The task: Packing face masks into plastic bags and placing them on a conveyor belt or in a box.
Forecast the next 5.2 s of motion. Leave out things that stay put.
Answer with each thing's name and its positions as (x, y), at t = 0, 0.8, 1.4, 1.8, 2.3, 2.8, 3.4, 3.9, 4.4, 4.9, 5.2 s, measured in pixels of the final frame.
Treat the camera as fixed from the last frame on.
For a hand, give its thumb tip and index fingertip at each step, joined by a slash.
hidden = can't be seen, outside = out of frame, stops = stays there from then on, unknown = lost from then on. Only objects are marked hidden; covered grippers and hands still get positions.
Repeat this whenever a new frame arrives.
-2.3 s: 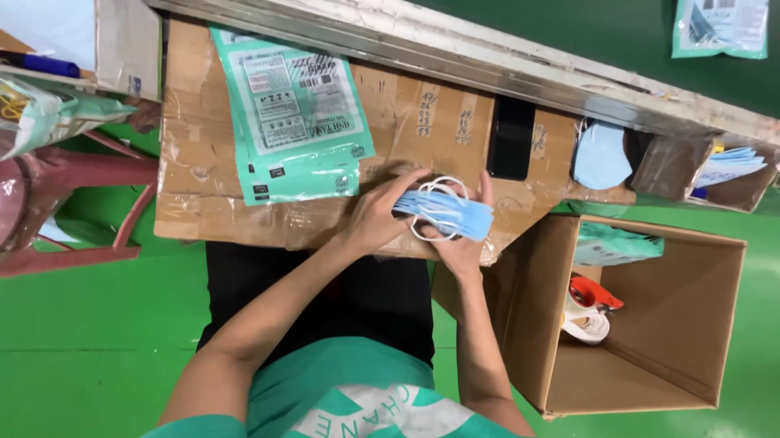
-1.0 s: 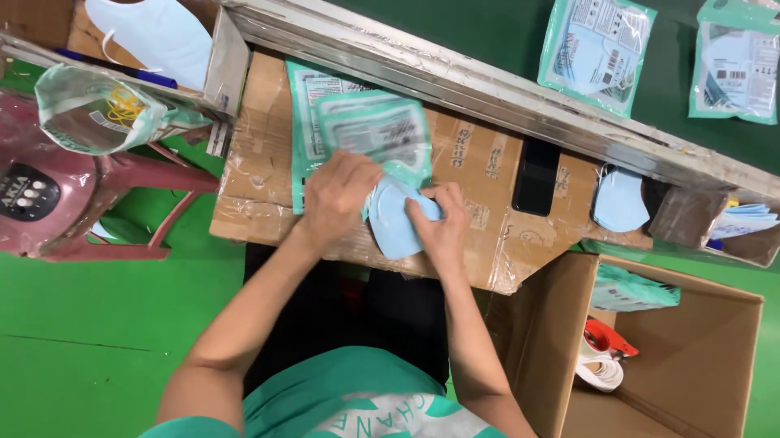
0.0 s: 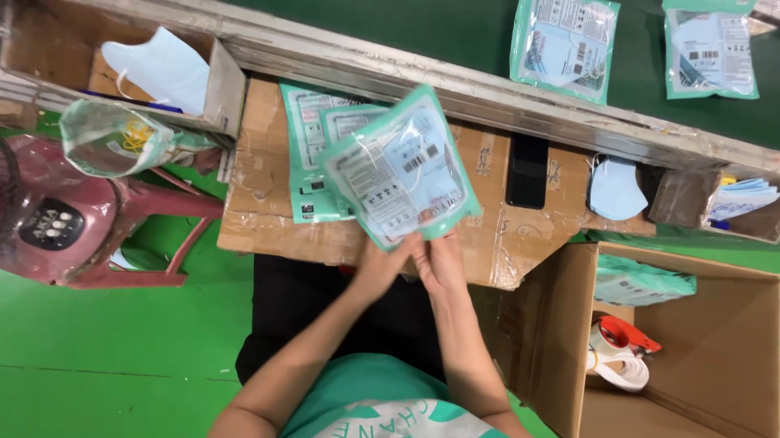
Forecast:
stack of blue face masks: (417, 176) (411, 296) (413, 336) (425, 320) (433, 315) (427, 329) (427, 304) hidden hidden hidden hidden
green printed plastic bag: (400, 168) (424, 273) (418, 322) (424, 309) (430, 305) (427, 323) (423, 290) hidden hidden hidden hidden
green printed plastic bag: (353, 124) (353, 124) (353, 124) (353, 124) (353, 124) (353, 124) (353, 124) (415, 186) (381, 168) (361, 166) (357, 170)
pile of green plastic bags: (317, 156) (317, 156) (317, 156) (317, 156) (317, 156) (317, 156) (317, 156) (364, 174) (362, 185) stops
left hand: (412, 235)/(409, 218) (377, 283)/(368, 271) (393, 316)/(388, 311) (416, 303)/(414, 294) (425, 302)/(420, 291) (424, 302)/(422, 297) (386, 251)/(389, 241) (354, 225)/(348, 202) (330, 213)/(315, 184) (327, 195)/(315, 168) (327, 191)/(303, 159)
right hand: (424, 218)/(416, 211) (480, 252)/(482, 243) (461, 276)/(464, 275) (446, 289)/(447, 288) (445, 304)/(447, 293) (443, 310)/(443, 302) (465, 312)/(466, 275) (595, 219)/(590, 206) (430, 189)/(433, 170) (402, 186)/(413, 164) (401, 194)/(421, 164)

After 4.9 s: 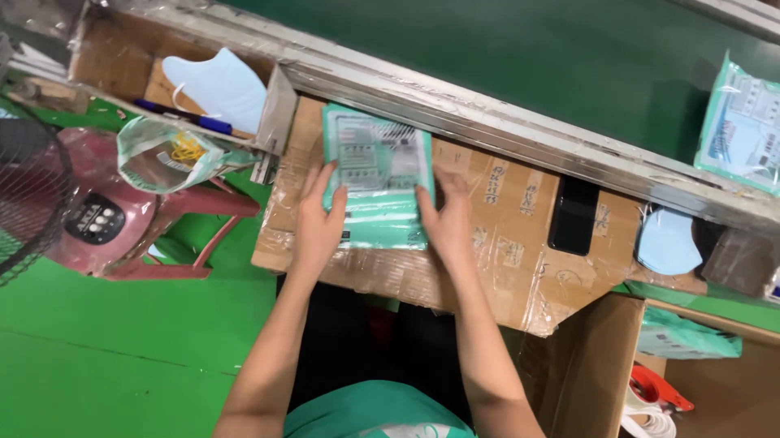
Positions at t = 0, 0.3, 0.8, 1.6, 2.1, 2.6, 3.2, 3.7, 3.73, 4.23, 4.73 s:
stack of blue face masks: outside outside outside (391, 6) (533, 282) (491, 263) (490, 259) (494, 249) (485, 248) (417, 246) (432, 262)
green printed plastic bag: (381, 164) (378, 169) (383, 176) (373, 181) (373, 181) (373, 181) (373, 181) (361, 188) (355, 192) (357, 173) (377, 199)
left hand: (344, 188)/(335, 162) (345, 185)/(325, 153) (354, 178)/(332, 143) (424, 41)/(433, 21) (496, 292)/(520, 225) (473, 288)/(472, 212) (472, 275)/(473, 223) (372, 246)/(382, 228) (365, 244)/(376, 226) (383, 232)/(392, 217) (429, 273)/(431, 267)
right hand: (420, 187)/(434, 166) (419, 195)/(442, 167) (409, 195)/(436, 162) (476, 218)/(484, 192) (510, 280)/(528, 254) (468, 280)/(516, 235) (478, 275)/(524, 232) (510, 260)/(510, 260) (503, 258)/(503, 255) (432, 235)/(442, 216) (438, 253)/(450, 242)

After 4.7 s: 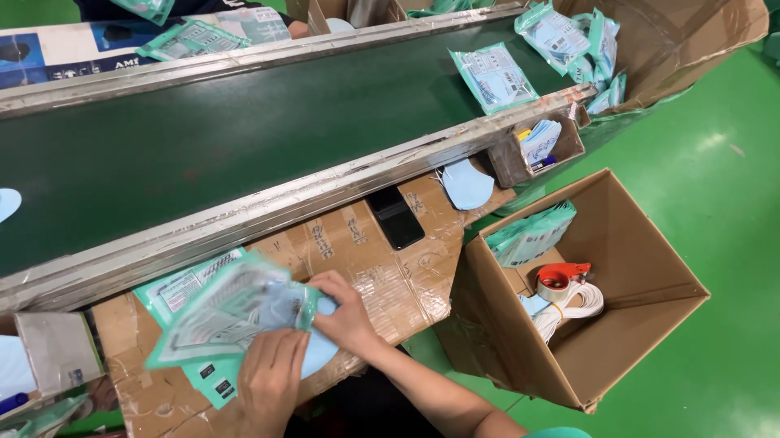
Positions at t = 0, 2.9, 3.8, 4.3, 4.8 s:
stack of blue face masks: (299, 326) hidden (350, 349) (388, 245) (395, 107)
green printed plastic bag: (232, 311) (326, 353) (328, 342) (392, 231) (393, 102)
green printed plastic bag: hidden hidden hidden (223, 315) (213, 301)
pile of green plastic bags: (195, 310) (195, 310) (195, 310) (195, 310) (219, 303)
right hand: (300, 314)/(303, 297) (338, 346)/(337, 338) (371, 311)/(371, 303) (435, 244)/(432, 236) (293, 288)/(285, 262)

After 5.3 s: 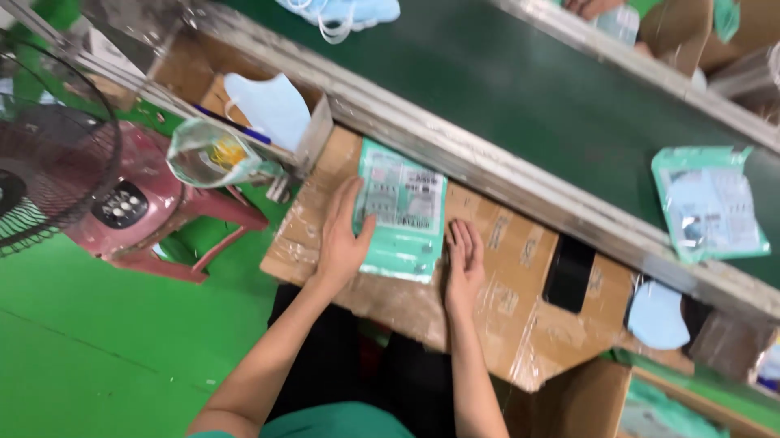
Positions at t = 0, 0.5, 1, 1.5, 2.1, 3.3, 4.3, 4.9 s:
stack of blue face masks: (344, 11) (344, 11) (344, 11) (344, 11) (472, 122) (489, 293) (413, 257) (447, 272)
green printed plastic bag: (401, 209) (395, 212) (395, 212) (395, 212) (395, 212) (395, 212) (398, 196) (457, 210)
left hand: (371, 216)/(356, 180) (430, 156)/(429, 123) (427, 171)/(430, 126) (415, 86)/(398, 23) (482, 158)/(505, 143) (475, 315)/(474, 241) (398, 241)/(401, 228) (407, 257)/(395, 232)
right hand: (454, 244)/(468, 221) (474, 245)/(471, 223) (471, 247)/(466, 225) (476, 243)/(469, 224) (505, 260)/(540, 241) (463, 305)/(525, 268) (432, 250)/(441, 235) (463, 265)/(469, 257)

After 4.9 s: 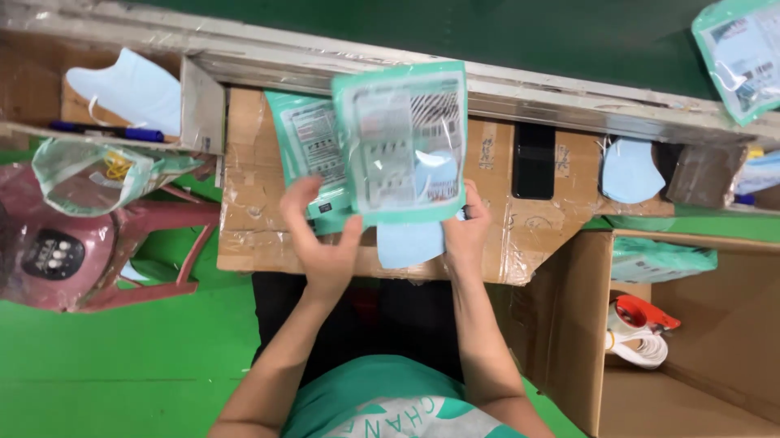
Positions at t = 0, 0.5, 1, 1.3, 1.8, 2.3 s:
stack of blue face masks: (412, 213) (396, 191) (415, 186) (442, 239) (427, 272) (433, 269)
green printed plastic bag: (401, 146) (348, 140) (404, 181) (432, 231) (416, 262) (423, 259)
left hand: (363, 218)/(339, 196) (371, 205)/(356, 185) (429, 285)/(436, 271) (426, 242)/(431, 216) (378, 236)/(379, 224) (402, 245)/(402, 237)
right hand: (426, 201)/(430, 190) (410, 221)/(403, 211) (448, 220)/(456, 208) (436, 245)/(445, 236) (473, 223)/(474, 222) (450, 237)/(451, 237)

